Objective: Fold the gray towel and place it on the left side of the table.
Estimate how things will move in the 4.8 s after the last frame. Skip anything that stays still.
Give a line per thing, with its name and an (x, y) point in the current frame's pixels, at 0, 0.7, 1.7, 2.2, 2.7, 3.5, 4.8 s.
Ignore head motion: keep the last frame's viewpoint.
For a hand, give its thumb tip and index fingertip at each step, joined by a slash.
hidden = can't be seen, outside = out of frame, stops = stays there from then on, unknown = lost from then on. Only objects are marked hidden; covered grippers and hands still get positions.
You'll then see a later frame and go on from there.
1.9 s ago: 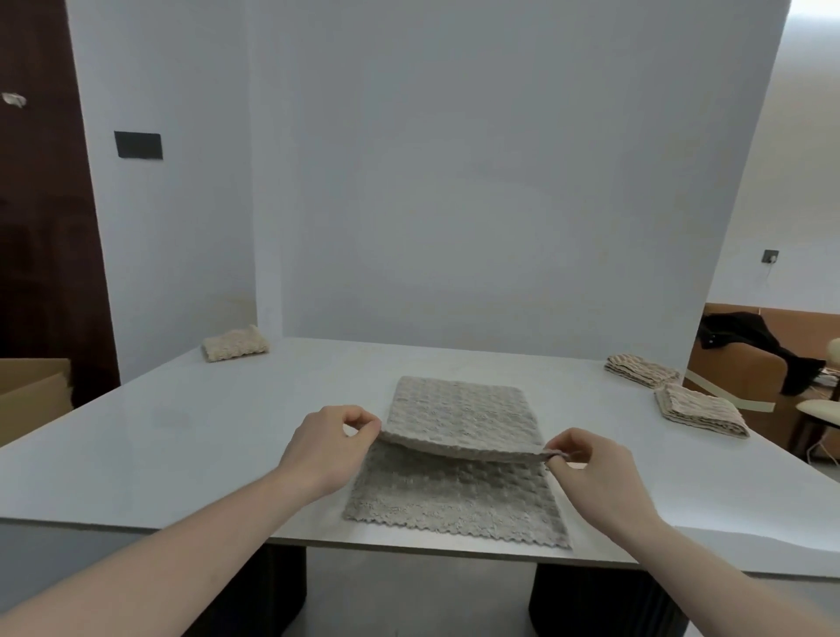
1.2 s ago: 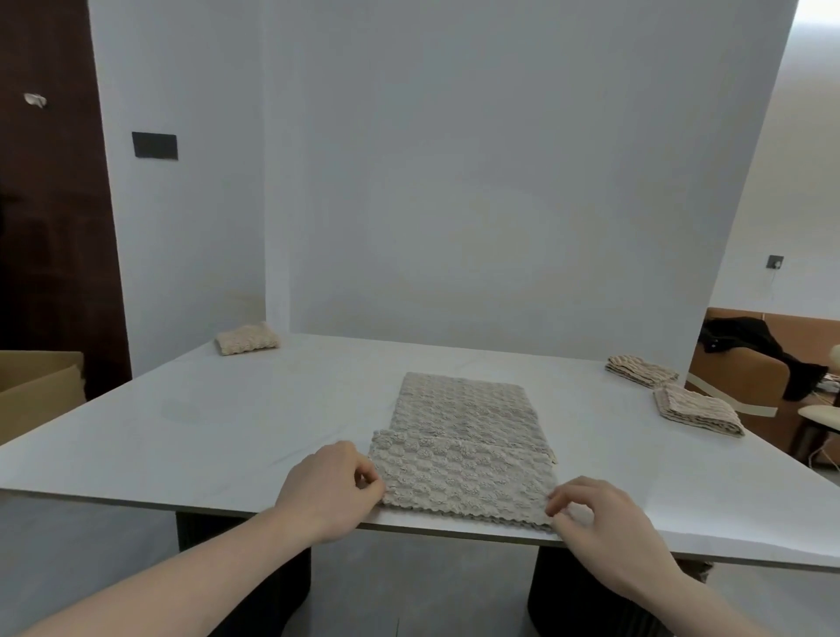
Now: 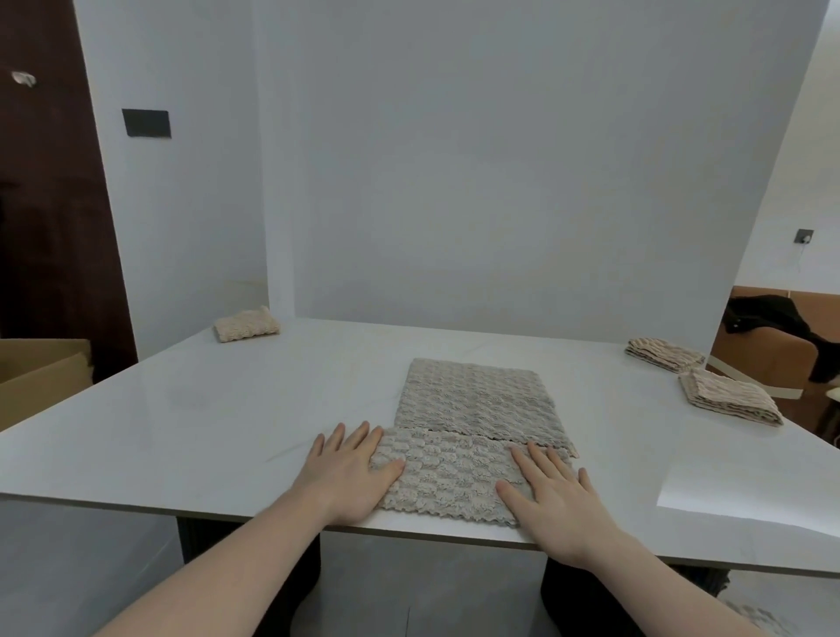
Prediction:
gray towel: (455, 477) (466, 480) (434, 466) (431, 462) (428, 467) (426, 467) (433, 457)
left hand: (401, 457)/(379, 420) (398, 456)/(377, 423) (390, 453)/(382, 419) (410, 454)/(400, 457) (391, 460)/(385, 475) (402, 463)/(410, 437) (400, 463)/(390, 452)
right hand: (500, 476)/(513, 437) (558, 478)/(565, 491) (445, 418)/(460, 395) (470, 433)/(463, 428) (444, 456)/(443, 427) (438, 463)/(460, 424) (459, 459)/(484, 415)

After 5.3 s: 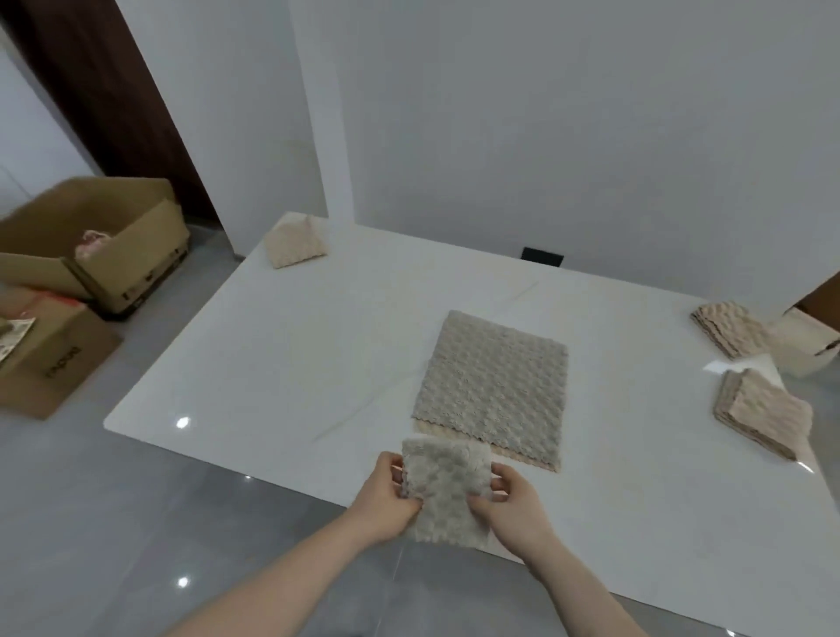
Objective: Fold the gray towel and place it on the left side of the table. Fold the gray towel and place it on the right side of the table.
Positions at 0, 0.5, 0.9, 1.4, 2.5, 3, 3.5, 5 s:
gray towel: (446, 491) (391, 480) (313, 425) (264, 378) (214, 310) (225, 304) (237, 303) (240, 306)
left hand: (420, 504)/(408, 472) (354, 504)/(341, 464) (261, 438)/(247, 415) (210, 378)/(211, 373) (161, 313)/(178, 291) (178, 305)/(198, 288) (193, 300)/(213, 288) (199, 333)/(233, 312)
right hand: (473, 507)/(478, 478) (420, 474)/(418, 454) (326, 408)/(333, 392) (260, 348)/(266, 339) (211, 282)/(225, 277) (225, 280)/(247, 272) (237, 293)/(252, 277) (276, 348)/(283, 318)

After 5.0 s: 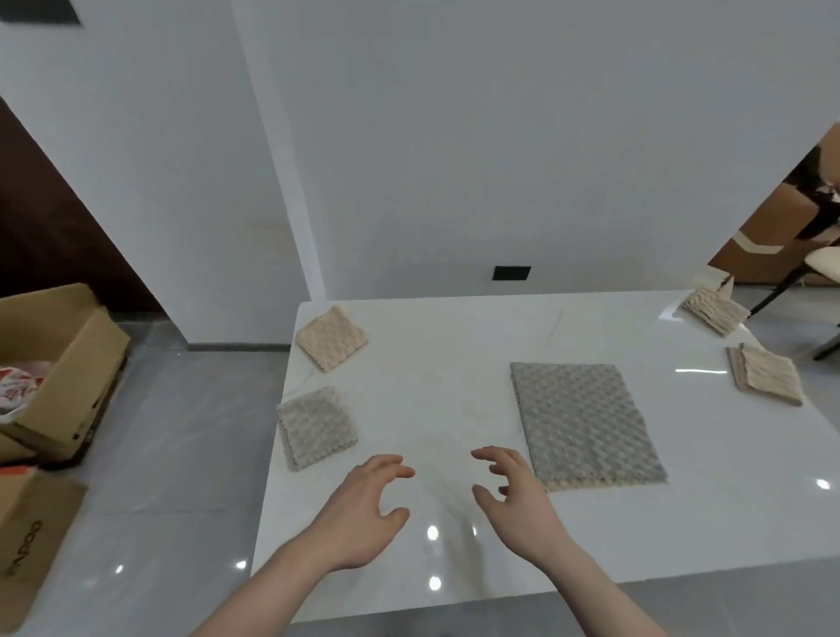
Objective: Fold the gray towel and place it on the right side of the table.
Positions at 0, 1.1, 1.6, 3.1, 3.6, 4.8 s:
gray towel: (583, 422) (583, 422) (583, 422) (582, 421) (583, 419) (650, 457)
left hand: (404, 503)/(414, 465) (626, 544)/(612, 506) (605, 530)/(593, 495) (577, 482)/(572, 463) (563, 478)/(570, 470) (707, 490)/(707, 484)
right hand: (478, 488)/(470, 454) (694, 521)/(676, 491) (723, 526)/(702, 493) (644, 483)/(636, 467) (657, 477)/(646, 467) outside

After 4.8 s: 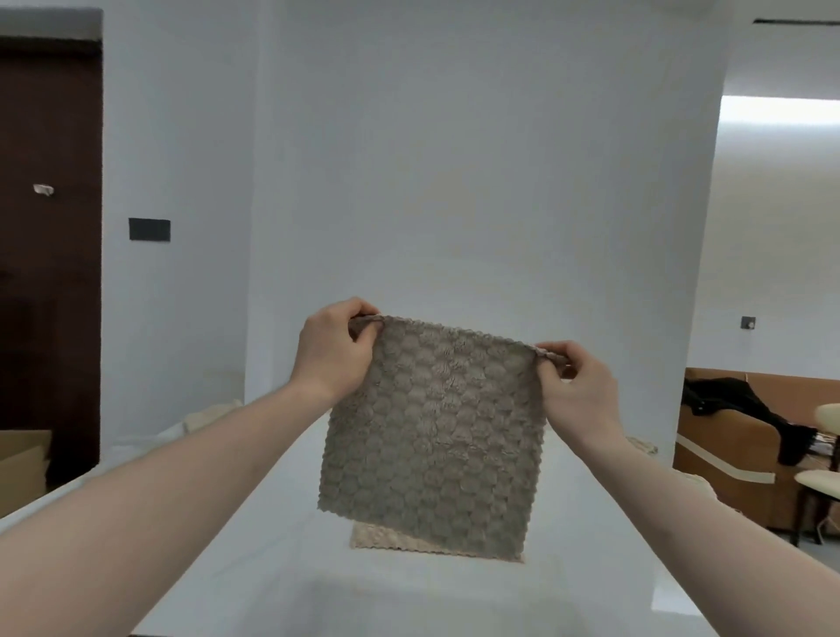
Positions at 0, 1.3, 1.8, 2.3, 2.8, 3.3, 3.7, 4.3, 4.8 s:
gray towel: (436, 436) (445, 552) (444, 565) (446, 593) (445, 592) (442, 593) (452, 593) (441, 590) (445, 594)
left hand: (377, 319)/(382, 321) (378, 456)/(379, 466) (374, 485)/(368, 496) (368, 571)/(354, 580) (366, 614)/(347, 620) (371, 621)/(342, 623) (426, 592)/(419, 552) (479, 599)/(460, 546) (407, 588)/(392, 539)
right hand: (544, 357)/(533, 349) (521, 475)/(509, 473) (534, 507)/(519, 505) (548, 592)/(534, 596) outside (524, 605)/outside (497, 591)/(502, 552) (498, 592)/(513, 547) (499, 592)/(514, 546)

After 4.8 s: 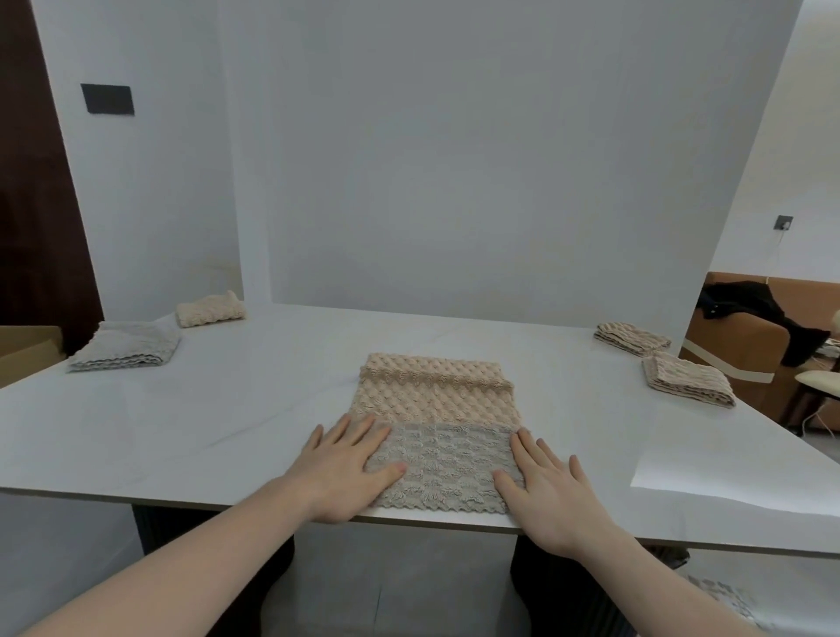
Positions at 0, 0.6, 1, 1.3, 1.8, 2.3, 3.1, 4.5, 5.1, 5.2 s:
gray towel: (442, 466) (430, 464) (438, 467) (443, 464) (438, 459) (394, 459) (377, 459) (380, 461) (388, 462) (388, 463)
left hand: (403, 460)/(388, 416) (352, 440)/(345, 400) (345, 442)/(350, 413) (351, 442)/(350, 415) (341, 437)/(344, 415) (341, 437)/(346, 409) (363, 432)/(355, 437) (370, 453)/(373, 411) (364, 454)/(352, 417) (369, 459)/(352, 417)
right hand: (499, 465)/(516, 425) (502, 462)/(524, 426) (509, 452)/(525, 454) (525, 442)/(531, 443) (507, 413)/(518, 408) (406, 391)/(417, 378) (399, 425)/(384, 398) (386, 462)/(404, 421) (405, 477)/(435, 434) (406, 478)/(435, 434)

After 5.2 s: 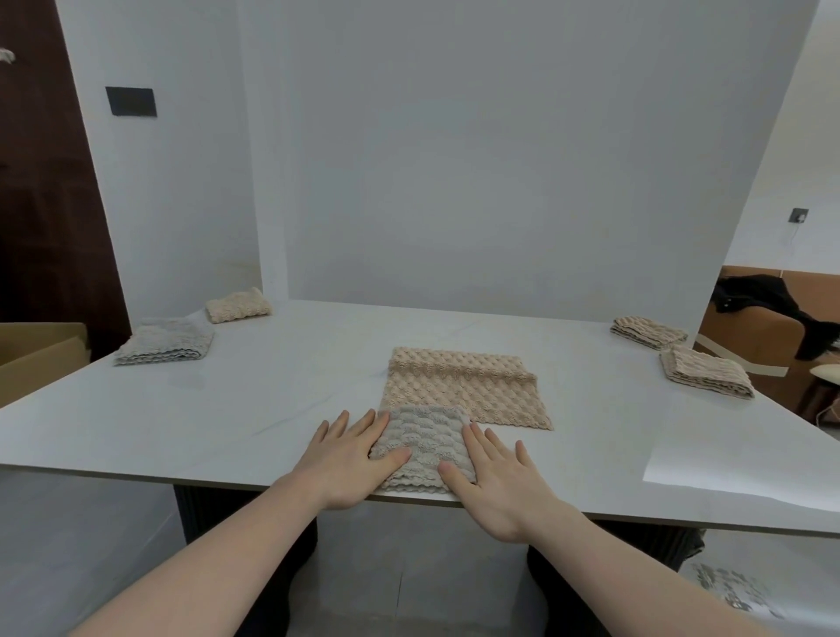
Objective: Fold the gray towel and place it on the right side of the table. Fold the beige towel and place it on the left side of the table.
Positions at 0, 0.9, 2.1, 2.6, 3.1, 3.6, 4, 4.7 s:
gray towel: (425, 449) (424, 445) (457, 333) (564, 299) (724, 326) (773, 348) (802, 378) (832, 405)
left hand: (408, 446)/(387, 407) (398, 431)/(375, 406) (418, 343)/(404, 345) (537, 290)/(514, 298) (702, 330)/(675, 323) (745, 349)/(719, 342) (786, 388)/(755, 385) outside/(802, 408)
right hand: (445, 463)/(467, 422) (446, 453)/(475, 413) (506, 338)/(500, 338) (611, 303)/(601, 316) (770, 327)/(749, 333) (817, 348)/(808, 356) (838, 371)/(828, 376) outside/(796, 389)

